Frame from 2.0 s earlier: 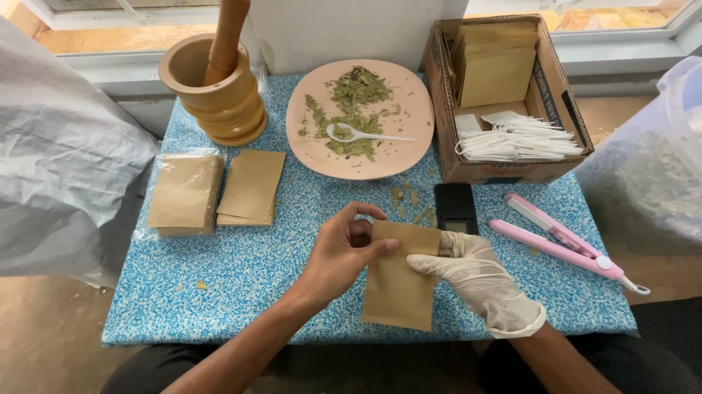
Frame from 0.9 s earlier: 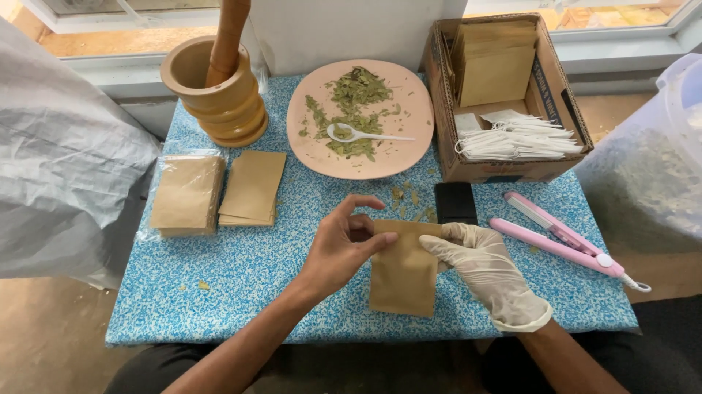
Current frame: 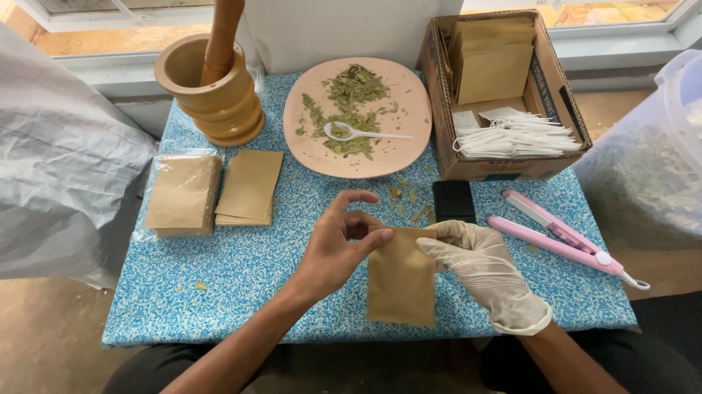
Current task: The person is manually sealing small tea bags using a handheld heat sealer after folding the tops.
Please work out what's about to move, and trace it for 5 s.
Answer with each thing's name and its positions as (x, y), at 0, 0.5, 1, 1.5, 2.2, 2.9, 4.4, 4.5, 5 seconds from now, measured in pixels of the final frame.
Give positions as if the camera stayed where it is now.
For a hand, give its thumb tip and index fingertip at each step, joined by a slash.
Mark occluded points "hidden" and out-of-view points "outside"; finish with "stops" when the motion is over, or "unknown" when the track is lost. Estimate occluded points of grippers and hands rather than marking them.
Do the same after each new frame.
brown paper pouch: (401, 276) (397, 265) (387, 266) (389, 274) (393, 246) (393, 243) (394, 249) (394, 249) (399, 260)
left hand: (393, 237)/(378, 203) (393, 230)/(374, 199) (396, 238)/(391, 246) (399, 247)/(401, 246) (418, 287)/(401, 208) (417, 280)/(400, 205) (422, 284)/(409, 214) (423, 285)/(410, 216) (427, 294)/(419, 225)
right hand: (413, 243)/(419, 236) (417, 243)/(423, 232) (408, 246)/(416, 228) (410, 254)/(415, 245) (434, 231)/(422, 228) (445, 229)/(427, 226) (462, 231)/(435, 235) (465, 225)/(418, 228) (453, 231)/(417, 226)

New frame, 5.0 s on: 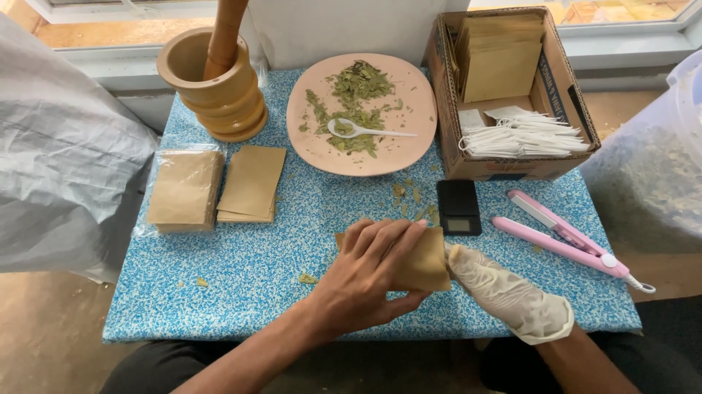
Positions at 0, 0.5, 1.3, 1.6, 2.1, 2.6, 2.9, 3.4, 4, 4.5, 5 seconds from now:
brown paper pouch: (401, 262) (396, 246) (406, 269) (413, 270) (409, 270) (405, 277) (406, 284) (407, 279) (398, 266) (389, 264) (378, 258)
left hand: (429, 296)/(422, 227) (426, 286)/(408, 210) (411, 257)/(400, 215) (413, 248)/(404, 236) (407, 243)/(400, 245) (410, 252)/(405, 249) (411, 252)/(409, 249) (395, 240)/(393, 238) (403, 247)/(403, 242) (390, 236)/(393, 240) (389, 231)/(387, 233)
right hand: (457, 232)/(419, 226) (452, 240)/(419, 226) (410, 256)/(424, 223) (415, 249)/(425, 229) (411, 248)/(417, 236) (406, 252)/(413, 242) (407, 252)/(411, 242) (419, 248)/(425, 239) (415, 248)/(420, 237) (422, 253)/(423, 242) (423, 251)/(428, 230)

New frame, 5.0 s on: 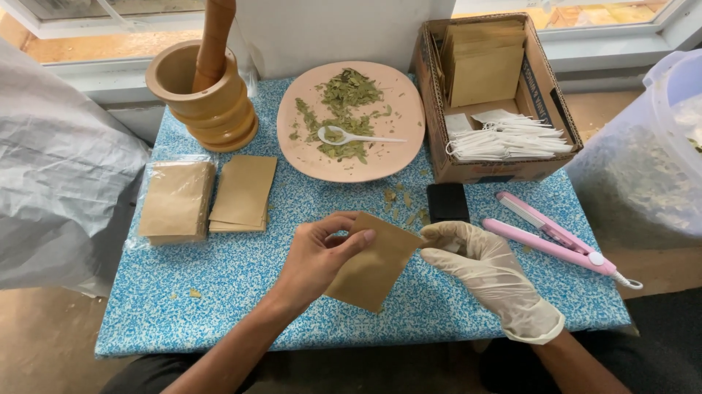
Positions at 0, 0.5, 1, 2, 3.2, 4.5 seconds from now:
brown paper pouch: (371, 262) (367, 255) (346, 245) (377, 259) (383, 253) (383, 253)
pink handheld heat sealer: (548, 238) (548, 238) (548, 235) (428, 230) (421, 229) (420, 231)
left hand: (380, 235)/(379, 236) (371, 233)/(370, 233) (343, 215)/(347, 222) (380, 233)/(379, 233) (378, 232)/(386, 225) (374, 230)/(383, 221)
right hand: (416, 253)/(420, 233) (438, 235)/(446, 209) (533, 255)/(544, 219) (422, 255)/(425, 216) (413, 248)/(416, 222) (412, 249)/(416, 221)

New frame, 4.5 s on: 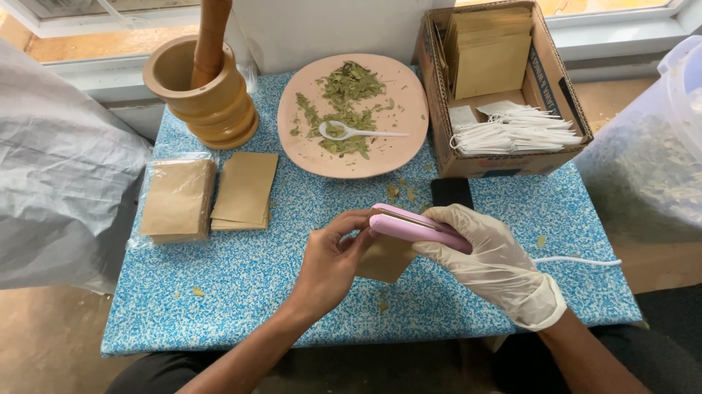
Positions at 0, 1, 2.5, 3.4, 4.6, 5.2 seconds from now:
brown paper pouch: (385, 251) (386, 252) (394, 267) (390, 259) (396, 239) (394, 244)
pink handheld heat sealer: (422, 229) (421, 228) (429, 246) (427, 239) (442, 224) (434, 230)
left hand: (375, 228)/(385, 218) (375, 227)/(386, 218) (404, 261)/(402, 229) (402, 252)/(401, 222) (392, 249)/(391, 217) (379, 237)/(389, 226)
right hand: (415, 247)/(419, 218) (416, 242)/(421, 219) (430, 261)/(430, 229) (421, 253)/(424, 220) (440, 243)/(444, 211) (435, 247)/(438, 212)

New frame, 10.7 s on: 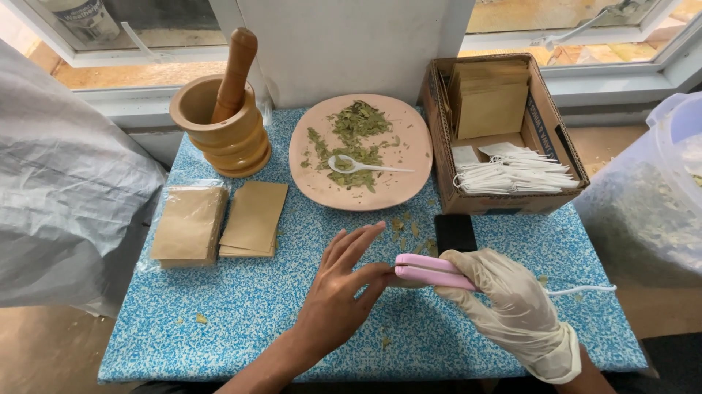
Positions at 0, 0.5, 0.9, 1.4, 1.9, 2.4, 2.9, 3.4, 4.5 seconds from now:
right hand: (442, 288)/(446, 252) (444, 288)/(449, 254) (444, 290)/(448, 254) (441, 289)/(444, 253) (442, 289)/(445, 255) (442, 289)/(443, 253) (440, 287)/(443, 252) (437, 289)/(442, 255) (438, 285)/(450, 239)

